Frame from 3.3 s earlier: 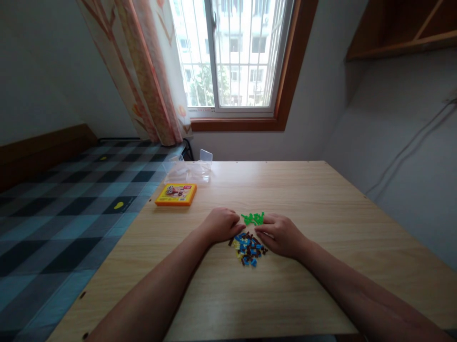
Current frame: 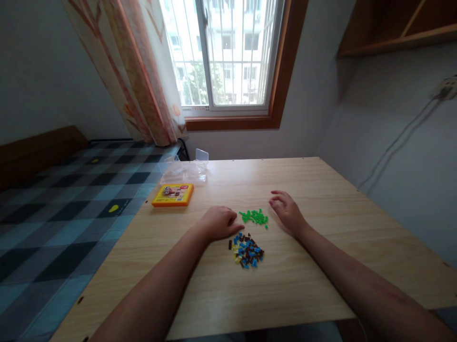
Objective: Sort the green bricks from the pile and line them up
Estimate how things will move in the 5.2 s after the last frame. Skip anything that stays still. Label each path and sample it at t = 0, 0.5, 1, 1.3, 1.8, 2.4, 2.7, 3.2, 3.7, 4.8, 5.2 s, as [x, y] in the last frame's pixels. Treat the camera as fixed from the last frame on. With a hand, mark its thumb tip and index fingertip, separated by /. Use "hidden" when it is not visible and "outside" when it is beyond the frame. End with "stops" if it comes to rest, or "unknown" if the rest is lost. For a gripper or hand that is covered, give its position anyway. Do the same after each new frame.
small green brick: hidden hidden hidden [241, 215] [238, 215] [235, 210] [231, 205] [230, 206] hidden hidden hidden
left hand: [241, 226]/[230, 228] [240, 217]/[235, 222] [242, 223]/[248, 223] [242, 226]/[246, 228] [232, 222]/[237, 221] [233, 210]/[237, 209] [228, 205]/[234, 203] [230, 207]/[231, 207] [226, 197]/[229, 198] [229, 202]/[230, 202] [230, 202]/[233, 202]
right hand: [272, 201]/[270, 204] [279, 201]/[283, 215] [279, 198]/[277, 208] [279, 197]/[277, 205] [279, 196]/[275, 203] [273, 199]/[271, 203] [274, 198]/[271, 203] [270, 196]/[268, 201] [261, 188]/[258, 193] [254, 202]/[253, 214] [255, 202]/[254, 213]

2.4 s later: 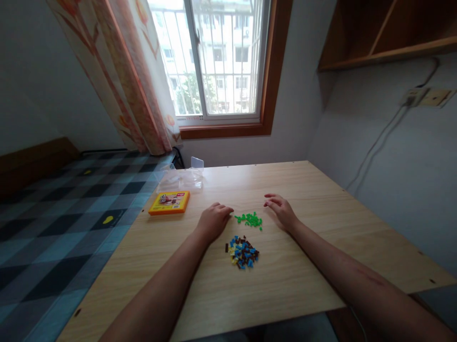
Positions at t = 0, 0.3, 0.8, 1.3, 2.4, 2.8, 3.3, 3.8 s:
left hand: [229, 215]/[234, 214] [225, 211]/[230, 208] [226, 212]/[228, 212] [223, 203]/[225, 204] [225, 207]/[226, 207] stops
right hand: [267, 202]/[265, 207] [267, 201]/[265, 207] [264, 200]/[262, 205] [255, 193]/[253, 197] [249, 206]/[249, 218] [250, 206]/[250, 217] [249, 207]/[247, 217] [247, 206]/[241, 209]

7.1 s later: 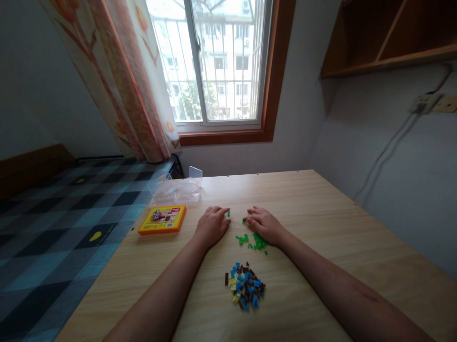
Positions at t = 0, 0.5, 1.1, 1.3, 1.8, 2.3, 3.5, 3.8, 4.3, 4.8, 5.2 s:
small green brick: [244, 220] [239, 208] [236, 213] stops
left hand: [227, 219]/[229, 211] [219, 209]/[223, 206] [220, 213]/[228, 213] [220, 214]/[229, 212] [227, 212]/[230, 211] stops
right hand: [248, 220]/[243, 220] [242, 206]/[239, 208] [239, 215]/[233, 215] stops

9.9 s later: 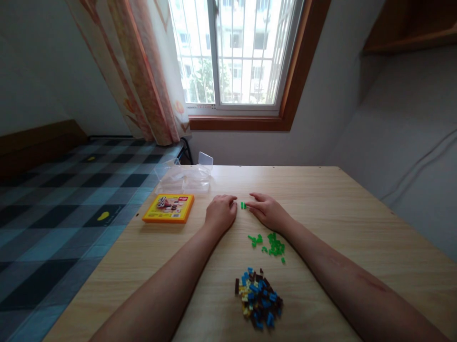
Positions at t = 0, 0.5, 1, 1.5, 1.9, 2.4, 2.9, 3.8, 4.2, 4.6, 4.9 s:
small green brick: [249, 237] [249, 237] [250, 239] [244, 244] stops
left hand: [235, 203]/[237, 200] [251, 220]/[241, 225] [248, 235]/[240, 232] [244, 242]/[238, 233] [253, 236]/[240, 235] [254, 234]/[240, 235] [253, 232]/[239, 234] [253, 229]/[239, 232] [252, 228]/[240, 233] [253, 229]/[241, 234] [256, 227]/[244, 234]
right hand: [250, 209]/[244, 205] [259, 199]/[253, 194] [255, 221]/[260, 222] [259, 235]/[259, 230] [260, 235]/[260, 230] [264, 235]/[266, 228] [261, 243]/[265, 229] [266, 228]/[265, 230] [263, 210]/[261, 213] [260, 221]/[259, 219] [261, 216]/[257, 215]

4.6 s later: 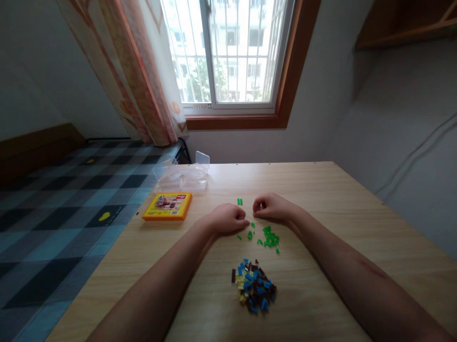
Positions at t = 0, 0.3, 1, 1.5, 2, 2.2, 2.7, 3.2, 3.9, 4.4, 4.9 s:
small green brick: [254, 215] [254, 212] [252, 208] [249, 205] [248, 206] [248, 206] [249, 206] [248, 206] [247, 205] [245, 203] [245, 202]
left hand: [248, 223]/[237, 229] [251, 222]/[240, 229] [240, 212]/[240, 215] [239, 209]/[243, 209] [239, 210]/[242, 208] [239, 210]/[242, 208] [239, 210]/[242, 208] [239, 210]/[241, 202] [240, 210]/[242, 201] [231, 194]/[230, 198] [231, 195]/[230, 198]
right hand: [256, 216]/[255, 215] [256, 212]/[253, 210] [256, 208]/[250, 209] [251, 205]/[245, 202] [247, 205]/[240, 202] [247, 205]/[240, 201] [253, 204]/[247, 205] [253, 205]/[247, 206] [252, 206]/[246, 206] stops

